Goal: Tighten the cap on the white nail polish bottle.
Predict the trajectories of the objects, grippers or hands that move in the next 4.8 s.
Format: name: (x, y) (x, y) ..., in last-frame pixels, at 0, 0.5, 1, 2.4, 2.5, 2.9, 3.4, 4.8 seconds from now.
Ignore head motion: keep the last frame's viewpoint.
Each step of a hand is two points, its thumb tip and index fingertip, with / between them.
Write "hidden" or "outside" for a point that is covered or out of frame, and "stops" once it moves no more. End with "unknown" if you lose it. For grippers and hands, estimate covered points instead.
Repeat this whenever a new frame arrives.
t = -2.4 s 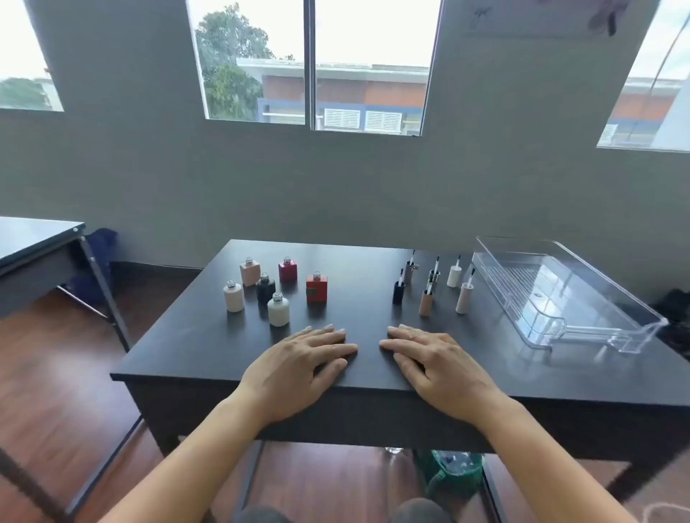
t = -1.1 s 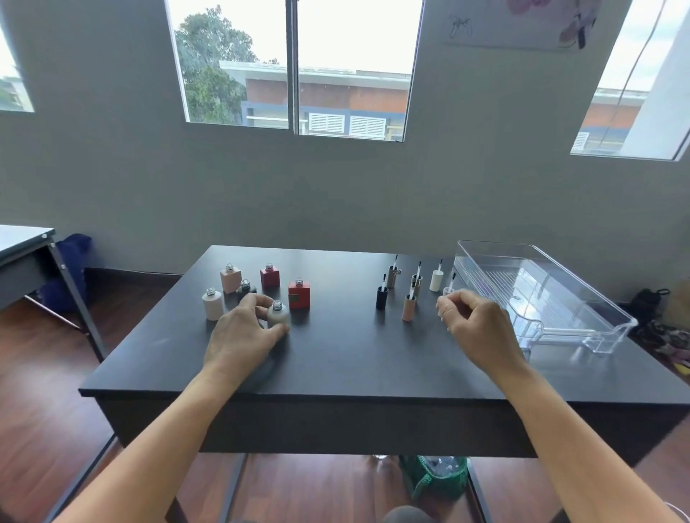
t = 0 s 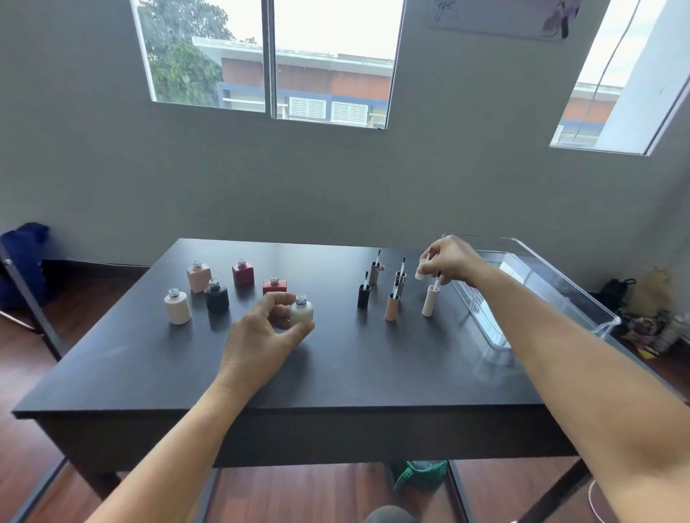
white nail polish bottle: (302, 313) (302, 322) (301, 328) (300, 328) (300, 328) (299, 328) (302, 331) (315, 336)
white brush cap: (423, 267) (404, 246) (352, 316) (330, 321) (326, 322) (328, 324) (328, 325) (345, 333)
left hand: (311, 324)/(297, 302) (312, 334)/(306, 308) (311, 341)/(311, 312) (311, 341)/(315, 311) (311, 341)/(315, 310) (310, 341)/(316, 310) (311, 343)/(313, 311) (322, 348)/(324, 316)
right hand: (422, 273)/(425, 271) (400, 244)/(393, 234) (348, 324)/(345, 312) (336, 324)/(337, 315) (333, 311)/(343, 329) (330, 319)/(345, 330) (334, 313)/(348, 327) (333, 342)/(341, 318)

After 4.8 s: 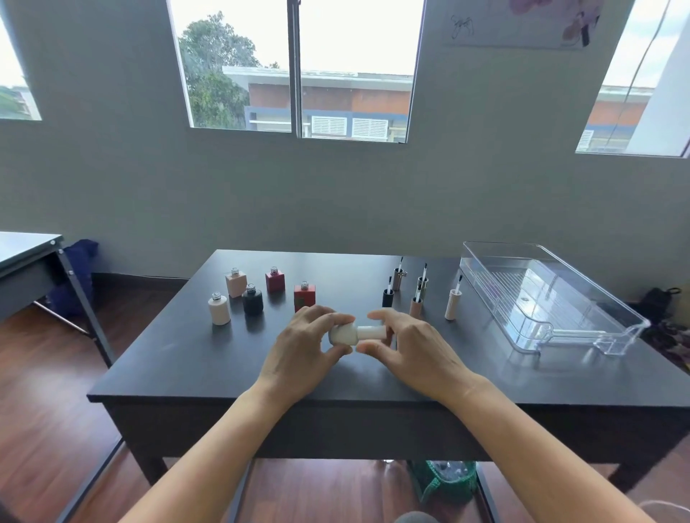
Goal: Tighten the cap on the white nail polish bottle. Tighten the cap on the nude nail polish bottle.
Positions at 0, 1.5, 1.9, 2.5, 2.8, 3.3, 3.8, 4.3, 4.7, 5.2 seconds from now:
white brush cap: (371, 332) (350, 320) (351, 315) stops
nude square nail polish bottle: (236, 285) (236, 285) (236, 285) (236, 285) (236, 285) (237, 283) (232, 257) (310, 304) (318, 325) (319, 325)
nude brush cap: hidden (414, 311) (413, 315) (406, 305) (395, 302) (392, 303) (405, 298) (382, 290) (368, 308) (367, 310)
left hand: (349, 346)/(351, 316) (350, 343)/(345, 321) (357, 342)/(347, 323) (347, 338)/(337, 309) (241, 256)/(237, 245) (241, 295)/(234, 283) (234, 260)/(232, 264) (314, 309)/(314, 294) (328, 325)/(326, 311) (332, 324)/(326, 313)
right hand: (360, 340)/(367, 319) (413, 312)/(428, 296) (408, 310)/(416, 304) (397, 307)/(405, 304) (387, 305)/(392, 298) (384, 305)/(390, 299) (399, 299)/(400, 293) (385, 292)/(386, 284) (377, 303)/(367, 297) (374, 307)/(367, 299)

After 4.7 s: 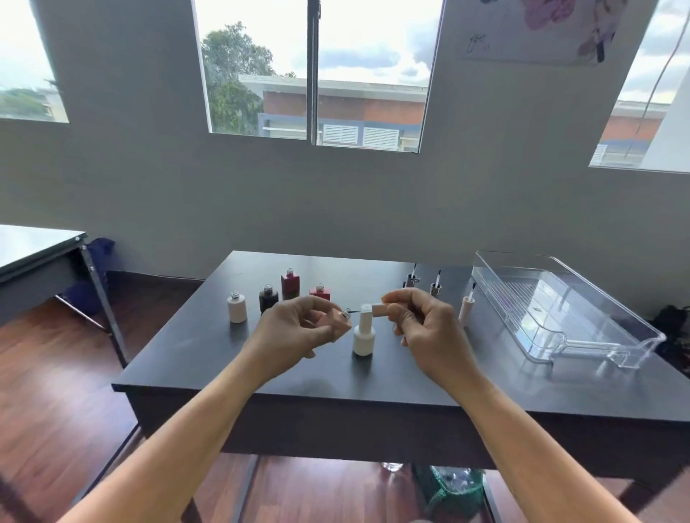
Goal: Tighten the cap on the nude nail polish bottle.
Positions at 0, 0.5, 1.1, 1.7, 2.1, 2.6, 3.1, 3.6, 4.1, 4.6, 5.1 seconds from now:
nude square nail polish bottle: (335, 325) (336, 325) (336, 323) (341, 326) (339, 332) (339, 334) (338, 340) (335, 340) (336, 342) (341, 342) (337, 335)
nude brush cap: (384, 311) (383, 312) (383, 312) (366, 323) (362, 327) (368, 329) (363, 336) (364, 336) (366, 339) (365, 343) (366, 329)
left hand: (346, 325)/(343, 311) (349, 325)/(342, 314) (351, 324)/(345, 313) (354, 333)/(356, 318) (357, 336)/(355, 324) (354, 339)/(354, 326) (353, 346)/(354, 331) (346, 343)/(350, 328) (345, 340)/(351, 329) (349, 348)/(351, 335) (346, 341)/(347, 324)
right hand: (392, 306)/(383, 300) (389, 309)/(383, 301) (387, 313)/(380, 300) (375, 309)/(379, 319) (369, 318)/(374, 318) (378, 308)/(377, 324) (371, 324)/(379, 327) (367, 337)/(379, 325) (364, 348)/(370, 311) (371, 342)/(367, 344) (365, 333)/(370, 319)

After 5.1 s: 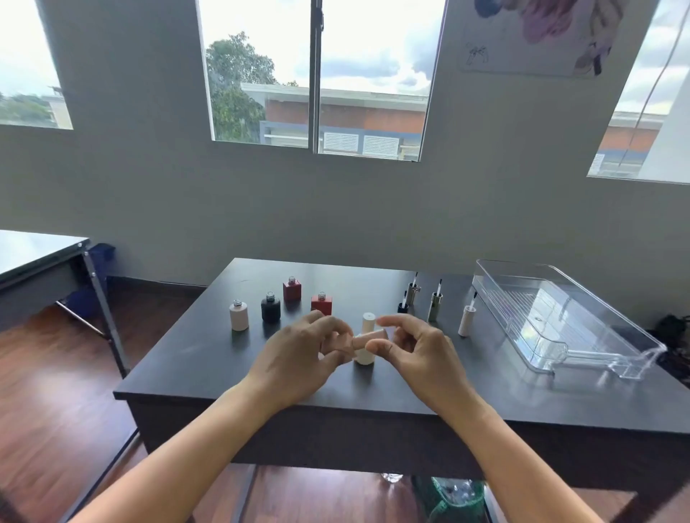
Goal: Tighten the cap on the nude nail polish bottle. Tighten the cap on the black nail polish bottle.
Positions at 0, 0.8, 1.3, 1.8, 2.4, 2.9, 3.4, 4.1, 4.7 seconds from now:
nude brush cap: (369, 339) (338, 324) stops
black nail polish bottle: (271, 310) (271, 310) (270, 308) (270, 306) (298, 280) (321, 318) (327, 322) (336, 333) (338, 333)
black brush cap: (402, 308) (400, 311) (411, 317) (412, 327) (423, 306) (384, 303) (375, 312) (365, 327) (363, 331)
left hand: (349, 351)/(350, 333) (331, 355)/(340, 341) (307, 321)/(300, 295) (283, 313)/(262, 302) (308, 289)/(292, 272) (335, 330)/(330, 302) (341, 337)/(338, 306) (348, 349)/(352, 314) (350, 351)/(353, 317)
right hand: (368, 342)/(373, 328) (397, 312)/(405, 304) (405, 319)/(411, 316) (403, 327)/(408, 318) (415, 304)/(407, 290) (379, 305)/(379, 293) (369, 315)/(370, 302) (374, 305)/(389, 336) (371, 317)/(389, 337)

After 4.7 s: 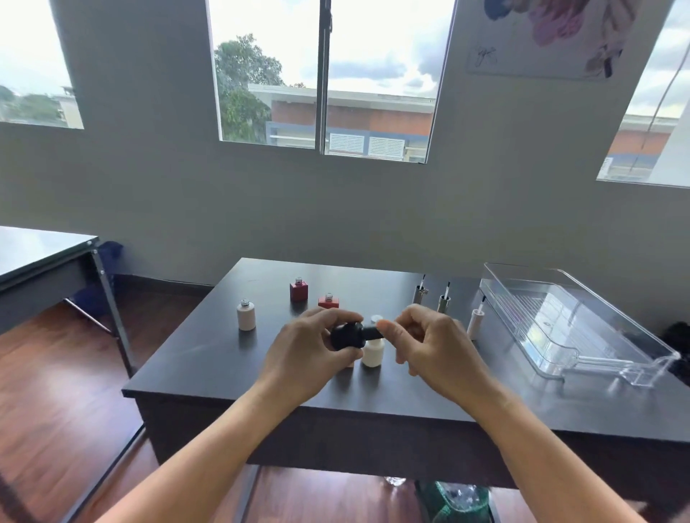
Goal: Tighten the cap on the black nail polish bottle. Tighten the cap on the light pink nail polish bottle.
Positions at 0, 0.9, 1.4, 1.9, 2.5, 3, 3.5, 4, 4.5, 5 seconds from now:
black nail polish bottle: (346, 335) (348, 332) (350, 337) (353, 339) (340, 330) (310, 340) (313, 345) stops
black brush cap: (372, 333) (380, 327) (383, 333) (386, 338) (373, 326) (312, 320) (314, 324) stops
light pink brush cap: (474, 324) (474, 324) (474, 324) (474, 324) (474, 324) (474, 324) (474, 324) (451, 314) (410, 313) (414, 310)
left hand: (357, 353)/(361, 318) (358, 349)/(363, 314) (363, 354)/(367, 317) (363, 356)/(366, 322) (351, 345)/(352, 315) (323, 351)/(317, 338) (326, 354)/(320, 340) (300, 334)/(287, 311) (255, 317)/(234, 306) (261, 316)/(250, 308)
right hand: (380, 320)/(397, 339) (377, 332)/(382, 321) (379, 337)/(384, 326) (381, 339)/(378, 328) (378, 333)/(379, 322) (462, 324)/(496, 308) (466, 323)/(469, 331) (445, 308)/(446, 318) (404, 310)/(405, 315) (406, 307)/(405, 313)

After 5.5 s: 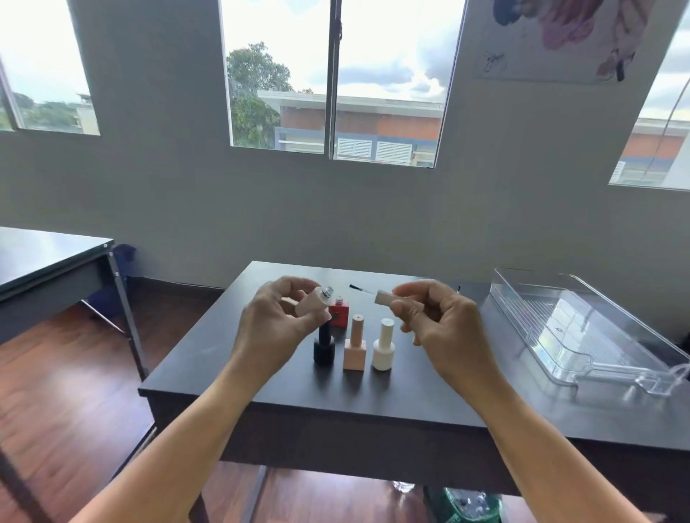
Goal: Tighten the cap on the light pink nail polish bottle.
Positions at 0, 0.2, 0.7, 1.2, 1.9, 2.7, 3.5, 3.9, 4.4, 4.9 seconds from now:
light pink nail polish bottle: (313, 303) (320, 307) (327, 312) (341, 327) (347, 340) (347, 343) (346, 344) (350, 350) (341, 341) (292, 322)
light pink brush cap: (389, 300) (388, 303) (384, 304) (377, 316) (383, 332) (383, 340) (384, 342) (379, 349) (376, 339) (290, 298)
left hand: (328, 312)/(318, 289) (333, 319)/(328, 295) (338, 326)/(340, 302) (352, 339)/(354, 309) (359, 349)/(359, 321) (359, 354)/(361, 326) (358, 355)/(361, 325) (353, 360)/(358, 335) (348, 352)/(350, 329) (304, 328)/(296, 316)
right hand: (393, 302)/(395, 294) (393, 302)/(391, 295) (386, 307)/(384, 303) (388, 315)/(388, 302) (390, 334)/(395, 319) (399, 318)/(412, 353) (381, 351)/(387, 318) (386, 347)/(388, 345) (378, 342)/(380, 338) (457, 299)/(459, 306)

